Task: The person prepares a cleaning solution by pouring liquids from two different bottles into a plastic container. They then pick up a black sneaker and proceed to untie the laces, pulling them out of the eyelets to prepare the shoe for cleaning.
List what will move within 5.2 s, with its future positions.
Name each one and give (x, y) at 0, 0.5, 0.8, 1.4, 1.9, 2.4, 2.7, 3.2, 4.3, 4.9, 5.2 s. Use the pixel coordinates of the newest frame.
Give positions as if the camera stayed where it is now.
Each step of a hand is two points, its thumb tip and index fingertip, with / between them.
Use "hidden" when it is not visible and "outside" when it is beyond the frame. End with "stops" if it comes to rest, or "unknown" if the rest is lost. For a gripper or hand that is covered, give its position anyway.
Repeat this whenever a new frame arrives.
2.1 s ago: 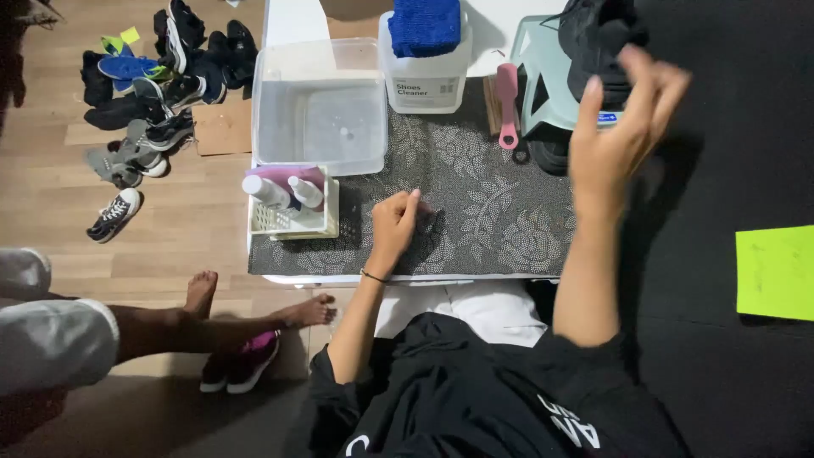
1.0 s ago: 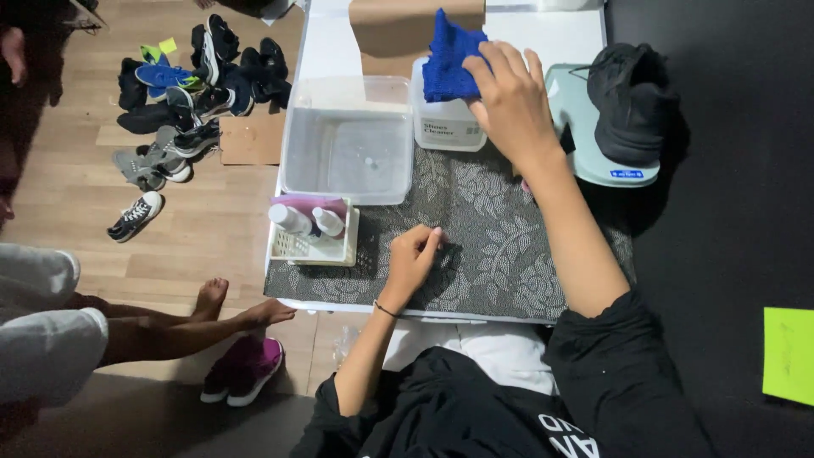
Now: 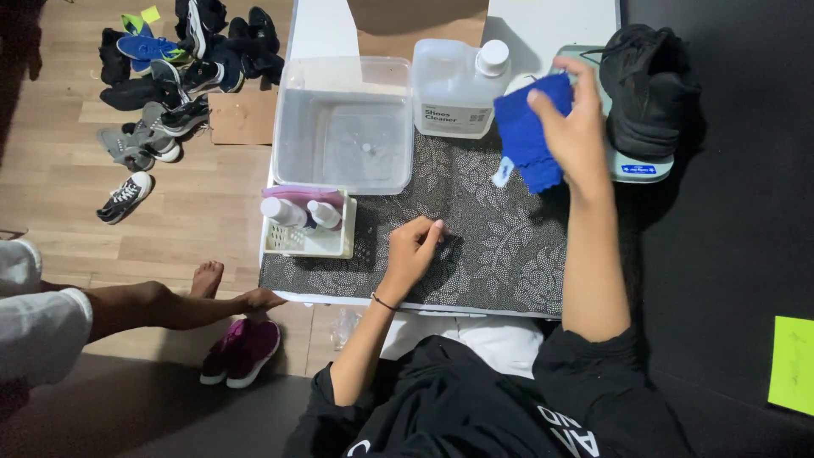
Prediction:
blue cloth: (530, 130) (493, 156) (447, 181) (407, 204) (389, 198) (371, 214) (374, 218) (343, 233) stops
left hand: (441, 223)/(449, 236) (439, 221)/(445, 224) (433, 186)/(424, 170) (395, 197)/(399, 173) (382, 210)/(399, 198) (394, 248)/(404, 214) (398, 243)/(399, 214) (463, 88)/(453, 20) (487, 91)/(453, 39) (494, 81)/(452, 42) (489, 86)/(451, 45)
right hand: (534, 96)/(552, 63) (501, 119)/(512, 105) (446, 152)/(450, 140) (424, 215)/(422, 191) (401, 230)/(404, 225) (417, 237)/(406, 222) (499, 87)/(494, 76) (475, 45)/(506, 42) (480, 64)/(496, 47) (471, 60)/(500, 38) (495, 67)/(472, 60)

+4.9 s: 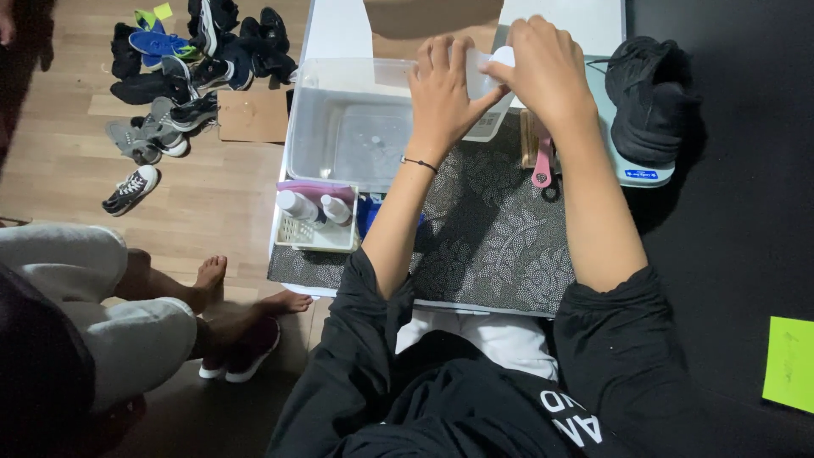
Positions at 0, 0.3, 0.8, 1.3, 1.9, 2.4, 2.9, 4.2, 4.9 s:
white jug cap: (504, 59) (500, 63) (504, 59) (533, 75) (501, 153) (500, 170) (504, 179) (502, 194) (507, 195)
white plastic seal ring: hidden hidden hidden hidden (509, 148) (493, 170) (483, 191) (476, 192) (476, 192)
left hand: (508, 85)/(468, 47) (502, 91)/(468, 50) (510, 91)/(467, 48) (517, 117)/(485, 29) (499, 172)/(509, 131) (492, 186)/(494, 156) (483, 191)/(483, 152) (453, 72)/(446, 68) (485, 85)/(449, 85)
right hand: (486, 65)/(516, 45) (510, 72)/(488, 65) (525, 65)/(490, 57) (530, 74)/(531, 53) (494, 158)/(503, 134) (510, 171)/(504, 159) (513, 173)/(511, 173) (485, 193)/(498, 171) (494, 203)/(508, 187)

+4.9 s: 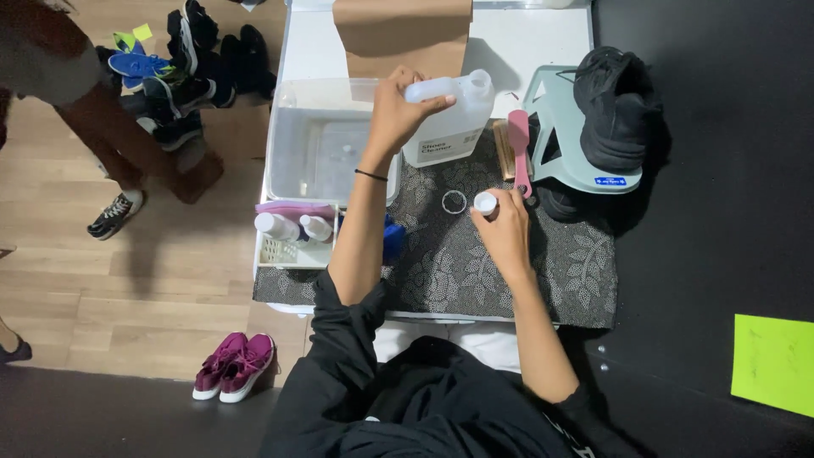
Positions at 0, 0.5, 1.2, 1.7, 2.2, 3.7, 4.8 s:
shoe cleaner jug: (448, 122) (413, 105) (261, 134) (262, 137) (239, 139) (230, 136) (225, 119)
white jug cap: (485, 202) (479, 166) (373, 88) (367, 108) (347, 122) (343, 106) (357, 125)
left hand: (454, 98)/(419, 100) (428, 42)/(389, 50) (306, 84)/(280, 38) (312, 113)/(275, 58) (298, 116)/(268, 72) (249, 103)/(216, 87) (200, 55)/(169, 93)
right hand: (473, 211)/(485, 195) (466, 176)/(484, 158) (360, 107)/(364, 74) (365, 129)/(361, 94) (332, 141)/(342, 109) (327, 123)/(337, 97) (361, 140)/(359, 122)

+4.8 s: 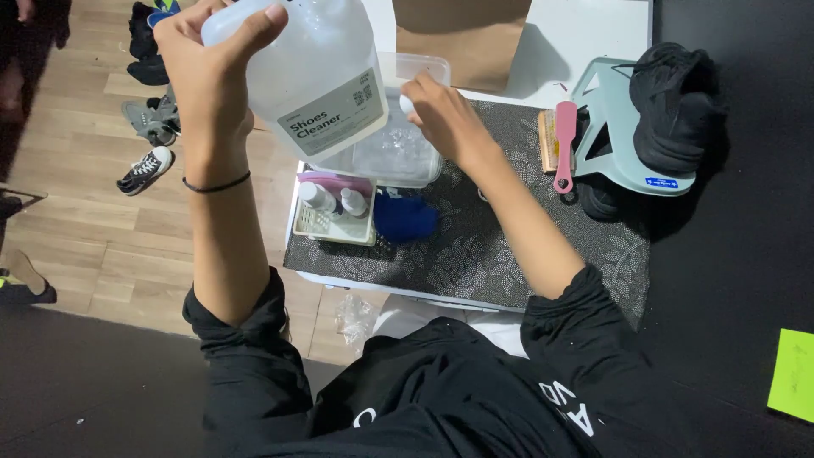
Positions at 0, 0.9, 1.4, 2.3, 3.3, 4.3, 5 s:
shoe cleaner jug: (315, 79) (363, 88) (488, 72) (513, 98) (507, 117) stops
white jug cap: (407, 103) (433, 95) (544, 12) (559, 69) (542, 72) (571, 105) (573, 100)
white plastic seal ring: (483, 193) (483, 193) (483, 193) (483, 193) (483, 193) hidden (534, 89)
left hand: (278, 14)/(243, 51) (334, 33)/(295, 64) (478, 3)/(446, 32) (517, 41)/(476, 58) (495, 88)/(478, 78) (508, 198)/(513, 170) (540, 102)/(544, 56)
right hand: (409, 119)/(410, 100) (427, 93)/(421, 92) (551, 13)/outside (563, 77)/(540, 49) (527, 82)/(534, 52) (600, 94)/(568, 92) (597, 90)/(579, 88)

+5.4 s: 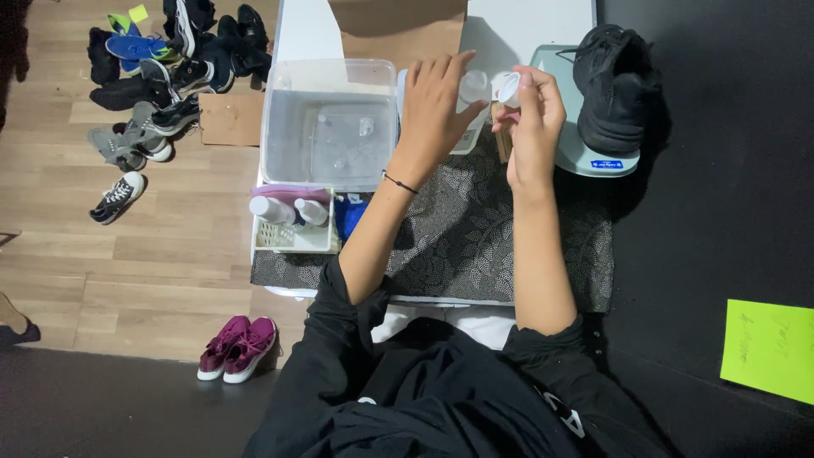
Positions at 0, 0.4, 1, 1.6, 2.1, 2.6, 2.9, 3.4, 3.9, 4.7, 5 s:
white jug cap: (506, 88) (480, 72) (476, 82) (479, 81) stops
left hand: (486, 103)/(474, 55) (481, 102)/(466, 41) (483, 104)/(464, 38) (479, 102)/(469, 49) (479, 101)/(468, 58) (474, 101)/(467, 57) (470, 100)/(466, 44) (474, 102)/(467, 44) (486, 106)/(468, 42) (471, 104)/(467, 47) (475, 95)/(454, 40)
right hand: (524, 75)/(514, 72) (473, 83)/(476, 57) (472, 86)/(465, 64) (471, 87)/(480, 71) (474, 87)/(476, 63) (470, 85)/(482, 51) (461, 76)/(491, 68) (463, 79)/(486, 68) (472, 84)/(504, 87) (460, 66)/(495, 77) (467, 60)/(493, 73)

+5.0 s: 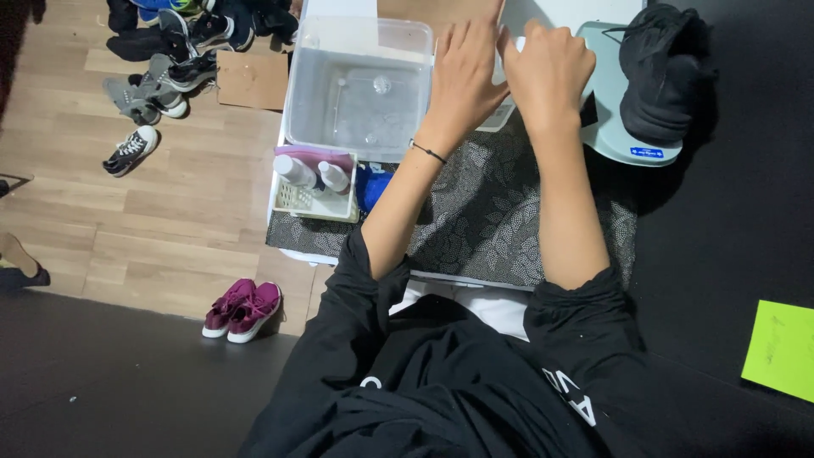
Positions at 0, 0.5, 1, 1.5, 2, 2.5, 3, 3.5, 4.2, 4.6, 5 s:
small white bottle with purple label: (295, 170) (295, 170) (275, 170) (436, 206) (449, 231) (454, 222) (455, 227) (463, 225) (450, 217) (447, 223) (440, 220)
left hand: (512, 67)/(500, 2) (301, 159)/(264, 137) (301, 168)/(271, 172) (440, 218)/(428, 185) (460, 264)/(452, 221) (459, 247)/(460, 222) (463, 247)/(451, 215) (476, 245)/(469, 210) (454, 232)/(453, 196) (434, 239)/(449, 206) (460, 242)/(452, 201)
right hand: (508, 28)/(533, 45) (517, 32)/(546, 47) (519, 75)/(541, 77) (430, 179)/(462, 196) (450, 207)/(468, 209) (480, 218)/(468, 174) (475, 216)/(492, 216) (468, 193)/(492, 216) (479, 185)/(492, 213) (478, 215)/(479, 228) (486, 214)/(456, 223)

